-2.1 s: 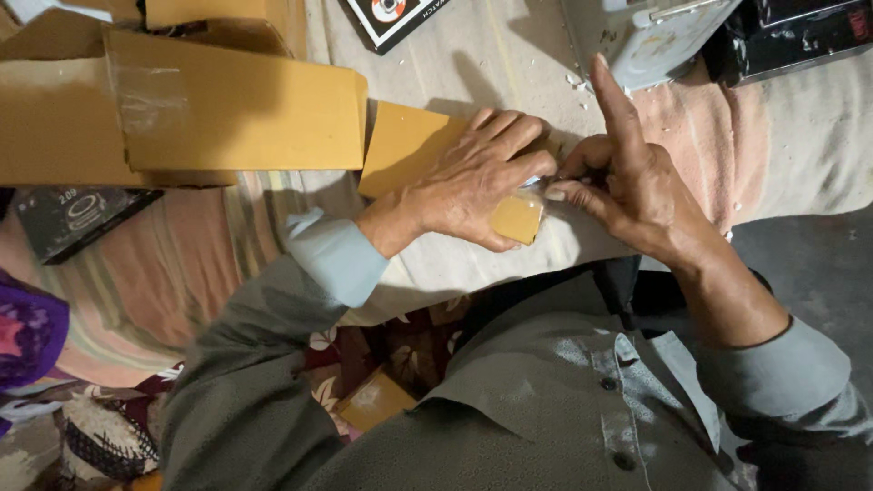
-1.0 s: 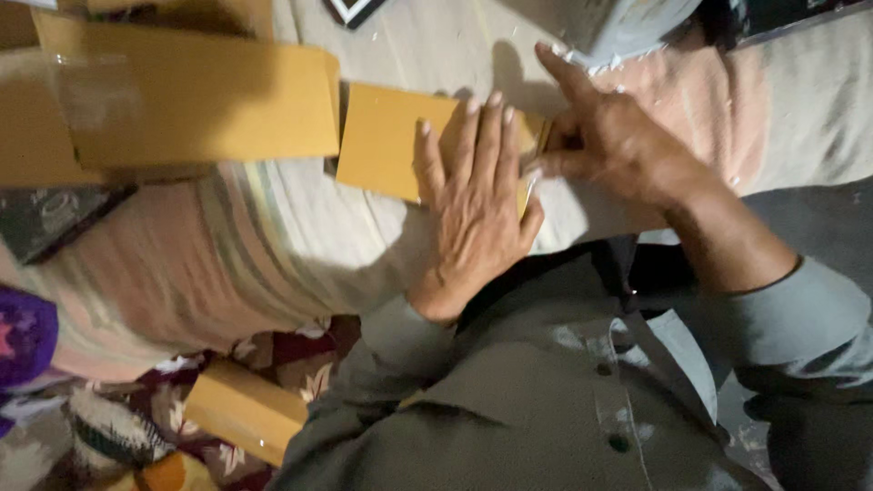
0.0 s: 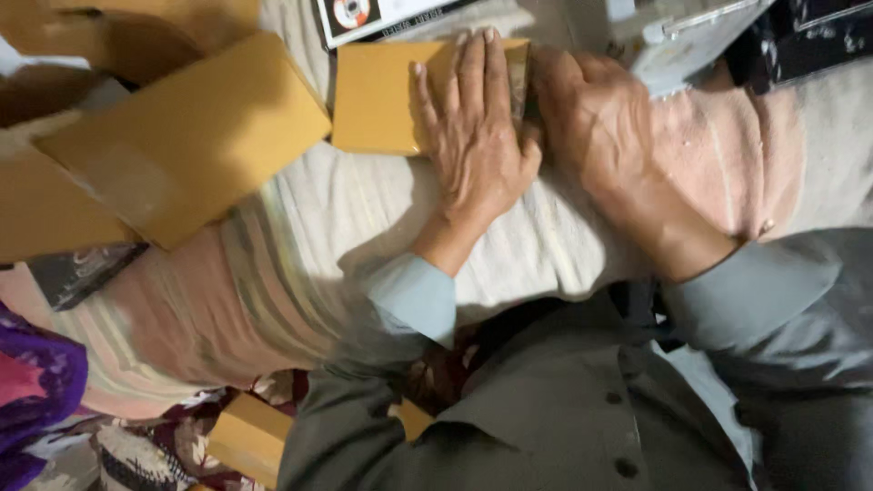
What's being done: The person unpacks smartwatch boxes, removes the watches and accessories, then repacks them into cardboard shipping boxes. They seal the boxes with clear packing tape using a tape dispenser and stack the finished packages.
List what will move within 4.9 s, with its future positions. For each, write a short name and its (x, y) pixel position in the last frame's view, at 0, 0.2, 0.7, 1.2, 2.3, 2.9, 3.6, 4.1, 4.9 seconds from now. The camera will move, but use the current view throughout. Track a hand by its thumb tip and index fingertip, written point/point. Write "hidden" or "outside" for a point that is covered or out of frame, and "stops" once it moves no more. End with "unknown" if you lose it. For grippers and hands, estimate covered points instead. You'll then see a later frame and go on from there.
small taped cardboard box: (430, 98) (432, 96) (436, 89) (455, 106) (491, 97) (470, 118) (481, 86) (493, 85) (478, 117)
left hand: (527, 134)/(487, 40) (535, 123)/(495, 22) (480, 155)/(466, 18) (474, 111)/(382, 33) (414, 99)/(389, 85) (400, 116)/(399, 91) (467, 96)/(454, 63) (455, 57)/(451, 34) (465, 116)/(393, 81)
right hand: (534, 90)/(538, 45) (517, 102)/(532, 59) (495, 78)/outside (558, 3)/outside (552, 106)/(615, 62) (475, 86)/(510, 66) (510, 73)/(512, 37) (520, 63)/(526, 8) (482, 102)/(552, 27)

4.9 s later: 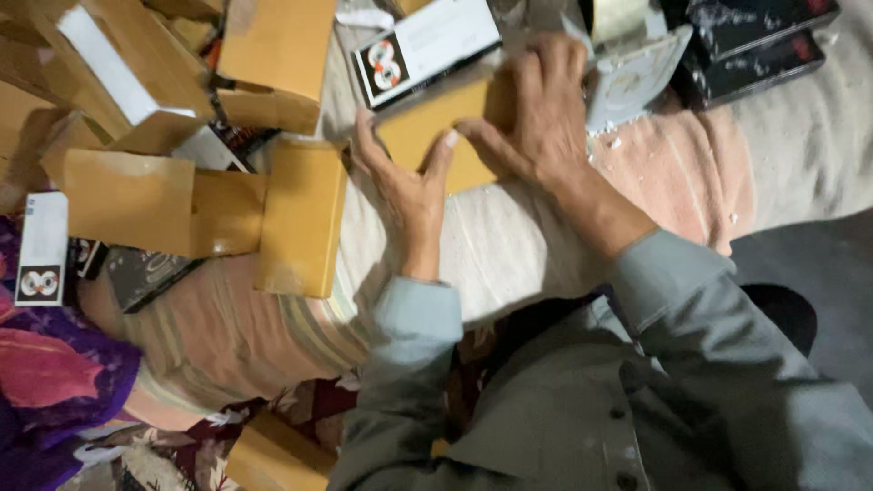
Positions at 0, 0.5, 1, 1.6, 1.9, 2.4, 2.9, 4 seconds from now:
small taped cardboard box: (457, 136) (465, 122) (462, 125) (455, 127) (446, 131) (444, 114) (457, 112) (464, 120)
left hand: (446, 136)/(386, 113) (433, 136)/(423, 118) (443, 112)/(421, 101) (477, 66)/(487, 45) (419, 115)/(409, 105) (451, 133)/(412, 94) (443, 166)/(417, 116) (436, 93)/(414, 88)
right hand: (459, 124)/(508, 62) (487, 131)/(516, 86) (460, 88)/(494, 61) (492, 87)/(501, 60) (467, 92)/(497, 48) (469, 108)/(482, 52) (501, 145)/(489, 87) (469, 77)/(490, 48)

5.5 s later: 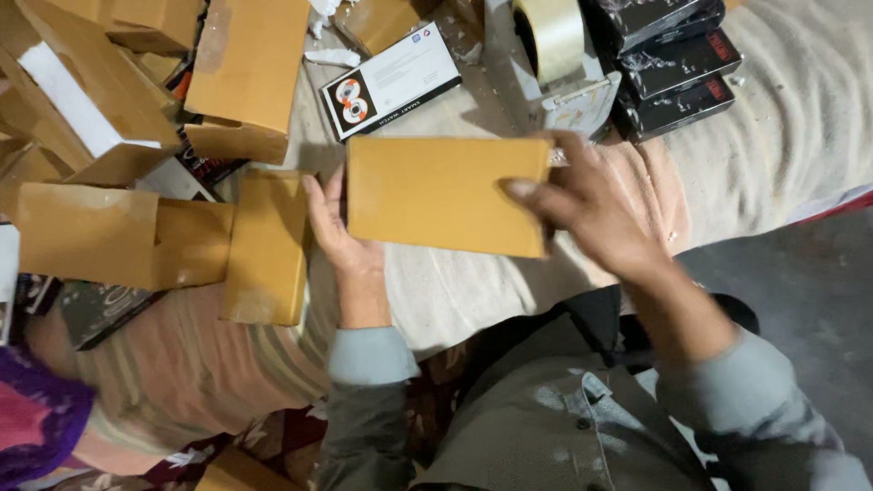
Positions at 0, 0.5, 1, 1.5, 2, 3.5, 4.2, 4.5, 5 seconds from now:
black smartwatch box lid: (655, 16) (655, 16) (655, 16) (655, 16) outside hidden (403, 157) (456, 152) (429, 159)
white smartwatch box base with tray: hidden hidden hidden hidden hidden (429, 183) (431, 169) (480, 145) (473, 172)
left hand: (319, 183)/(359, 159) (384, 113)/(418, 138) (405, 102)/(431, 133) (403, 98)/(428, 130) (399, 98)/(426, 130) (407, 183)/(413, 175) (427, 168)/(421, 161) (474, 161)/(455, 149) (436, 161)/(441, 138)

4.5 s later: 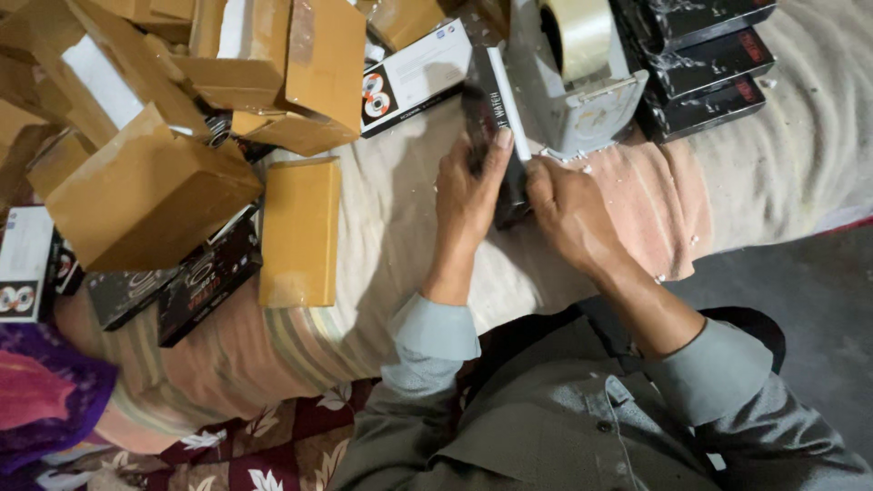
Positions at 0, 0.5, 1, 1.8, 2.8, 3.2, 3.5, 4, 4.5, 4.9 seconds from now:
black smartwatch box lid: (488, 130) (460, 137) (390, 140) (437, 129) (385, 124) stops
white smartwatch box base with tray: (513, 123) (504, 151) (484, 175) (627, 134) (410, 111) (418, 116) (457, 128) (466, 136) (466, 130) (475, 146)
smartwatch body: hidden (474, 105) hidden hidden hidden hidden (531, 110) (522, 122) (547, 104) (555, 100)
black ribbed watch strap: hidden (491, 186) (499, 187) (515, 189) stops
black watch strap with buckle: hidden (518, 157) (524, 166) (534, 181) stops
left hand: (506, 138)/(486, 128) (468, 137)/(473, 117) (412, 141)/(373, 112) (444, 148)/(453, 115) (379, 98)/(396, 72) (372, 82)/(395, 65) (417, 94)/(436, 75) (425, 102)/(449, 84) (425, 102)/(446, 83) (434, 113)/(463, 99)
right hand: (532, 166)/(526, 170) (529, 171)/(538, 148) (497, 223)/(511, 155) (688, 160)/(605, 111) (492, 132)/(470, 119) (495, 128)/(486, 105) (533, 138)/(537, 81) (532, 148)/(527, 90) (551, 116)/(538, 80) (588, 74)/(528, 79)

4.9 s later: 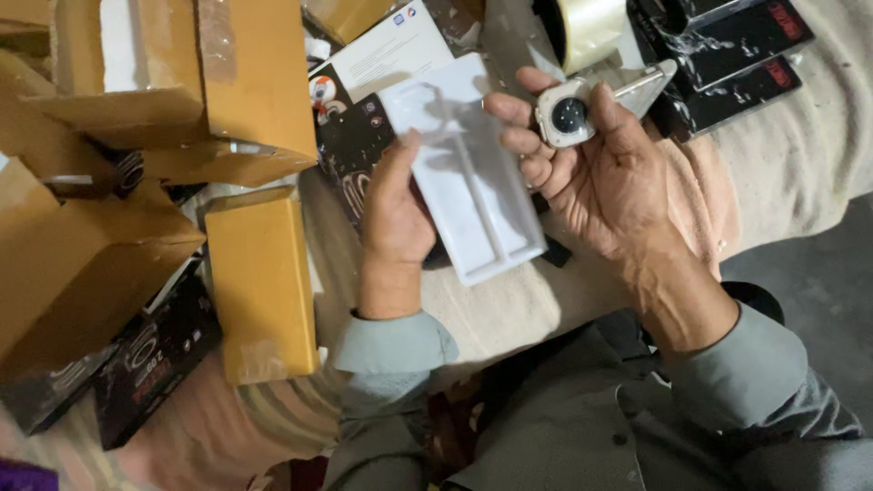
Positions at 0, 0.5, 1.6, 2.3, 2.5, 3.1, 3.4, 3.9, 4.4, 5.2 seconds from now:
white smartwatch box base with tray: (464, 170) (480, 196) (469, 195) (472, 200) (472, 198) (471, 193) (463, 189) (462, 192) (463, 198) (471, 189)
smartwatch body: (566, 115) (534, 115) (477, 122) (441, 142) (441, 137) (432, 136) (417, 138) (418, 140) (421, 142) (431, 132)
white charging cable: hidden hidden hidden hidden hidden hidden (544, 161) (546, 165) (586, 154) (454, 180)
black watch strap with buckle: (536, 208) (536, 208) (536, 208) (536, 208) (536, 208) (536, 208) (536, 208) (536, 208) (536, 208) (552, 216)
left hand: (409, 135)/(445, 110) (418, 157)/(445, 131) (429, 189)/(427, 129) (437, 194)/(430, 126) (437, 194)/(430, 127) (430, 182)/(428, 126) (419, 182)/(419, 124) (418, 185)/(416, 123) (422, 188)/(424, 129) (424, 173)/(427, 127)
right hand: (611, 83)/(529, 87) (586, 78)/(494, 81) (478, 159)/(463, 83) (446, 178)/(432, 83) (449, 168)/(456, 98) (494, 155)/(482, 127) (581, 185)/(581, 166) (543, 175)/(566, 171) (609, 132)/(593, 160) (462, 194)/(483, 195)

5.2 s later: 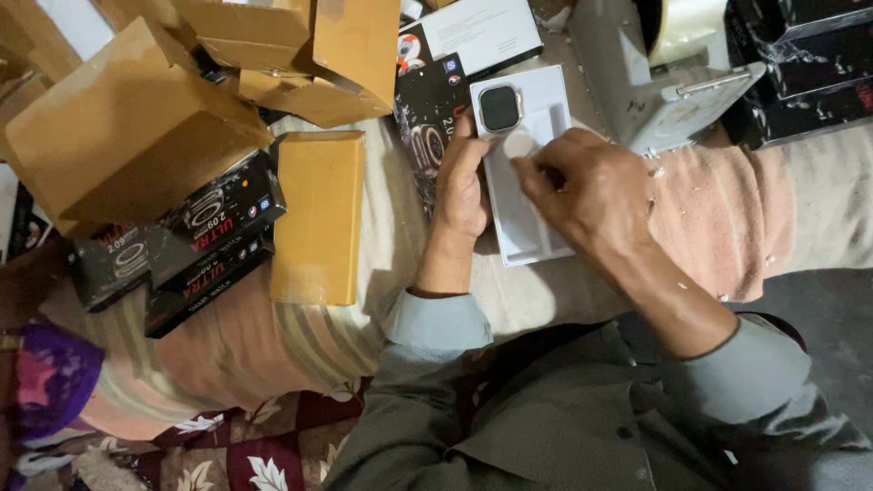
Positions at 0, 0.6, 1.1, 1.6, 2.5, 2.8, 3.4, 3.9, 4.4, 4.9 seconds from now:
white smartwatch box base with tray: (528, 166) (514, 162) (495, 156) (496, 157) (493, 154) (500, 155) (501, 159) (497, 157) (451, 102) (448, 116)
smartwatch body: (499, 108) (475, 111) (458, 106) (461, 105) (459, 102) (469, 104) (469, 104) (471, 101) (379, 50) (392, 51)
white charging cable: (521, 149) (501, 178) (480, 171) (484, 174) (493, 198) (499, 200) (497, 200) (499, 200) (452, 135) (452, 159)
black ribbed watch strap: (596, 229) (596, 229) (596, 229) (642, 210) (519, 158) (526, 161) (530, 181) (529, 200) (504, 129) (501, 161)
black watch strap with buckle: (615, 197) (619, 204) (636, 179) (636, 179) (636, 179) (631, 176) (531, 135) (520, 157) (472, 79) (477, 104)
white paper leaflet: hidden hidden hidden hidden hidden hidden hidden hidden (518, 205) (580, 178)
left hand: (487, 145)/(495, 103) (467, 146)/(475, 101) (447, 142)/(454, 99) (453, 140)/(461, 95) (451, 137)/(456, 91) (461, 139)/(469, 91) (460, 137)/(468, 96) (459, 135)/(467, 96) (382, 74)/(409, 57) (390, 85)/(401, 52)
right hand: (525, 164)/(543, 169) (624, 216)/(641, 197) (615, 215)/(643, 203) (657, 232)/(658, 229) (644, 187)/(651, 184) (665, 199)/(683, 180) (559, 167)/(566, 169) (552, 202)/(542, 181) (556, 172)/(560, 166) (590, 192)/(589, 180)

